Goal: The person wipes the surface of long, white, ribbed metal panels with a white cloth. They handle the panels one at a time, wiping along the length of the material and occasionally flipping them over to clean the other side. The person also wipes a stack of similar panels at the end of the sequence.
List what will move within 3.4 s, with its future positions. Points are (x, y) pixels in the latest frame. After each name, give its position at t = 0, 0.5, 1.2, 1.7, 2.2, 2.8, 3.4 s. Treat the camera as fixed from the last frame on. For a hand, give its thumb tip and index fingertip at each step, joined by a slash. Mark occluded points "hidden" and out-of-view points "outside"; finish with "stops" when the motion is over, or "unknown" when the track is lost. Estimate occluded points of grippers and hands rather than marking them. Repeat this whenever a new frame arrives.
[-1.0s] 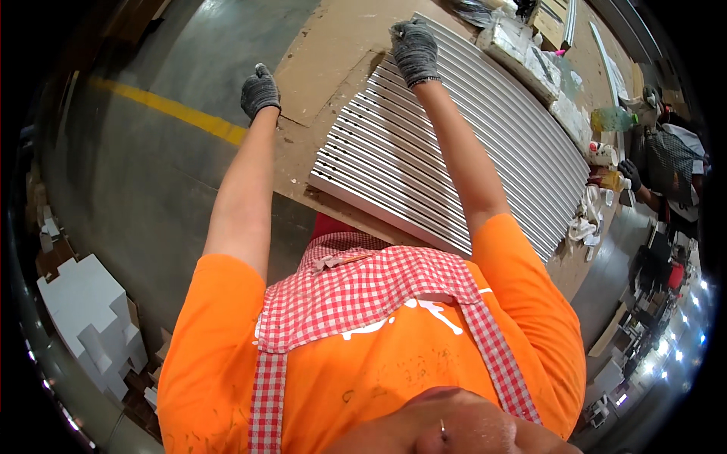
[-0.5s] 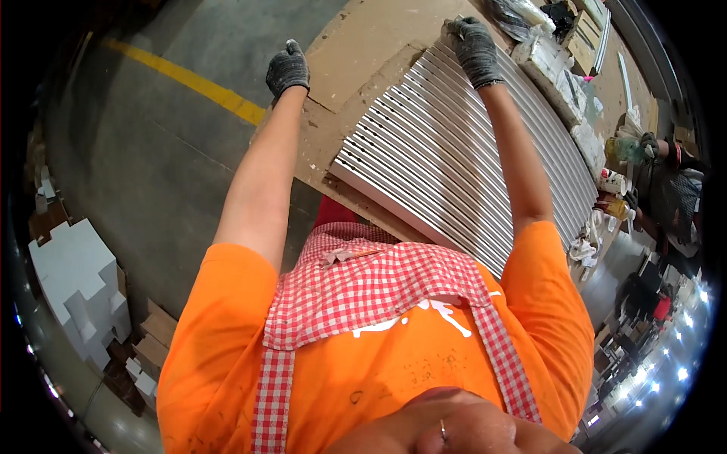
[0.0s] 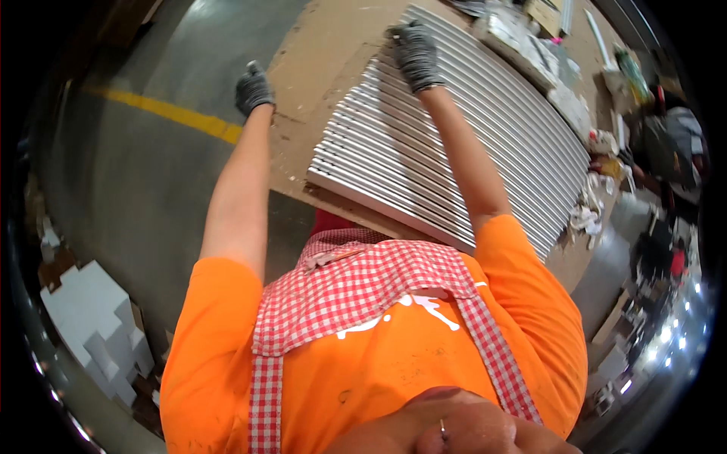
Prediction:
small white wiping cloth: (393, 35) (531, 136) (575, 191) (510, 125) (394, 45) (392, 38) (393, 36)
left hand: (253, 60)/(257, 79) (240, 63)/(243, 79) (237, 60)/(237, 77) (238, 62)/(243, 79) (251, 62)/(254, 78) stops
right hand: (395, 36)/(392, 31) (531, 131)/(535, 132) (574, 187)/(578, 189) (507, 123)/(513, 124) (398, 48)/(395, 42) (392, 42)/(388, 36) (396, 41)/(393, 36)

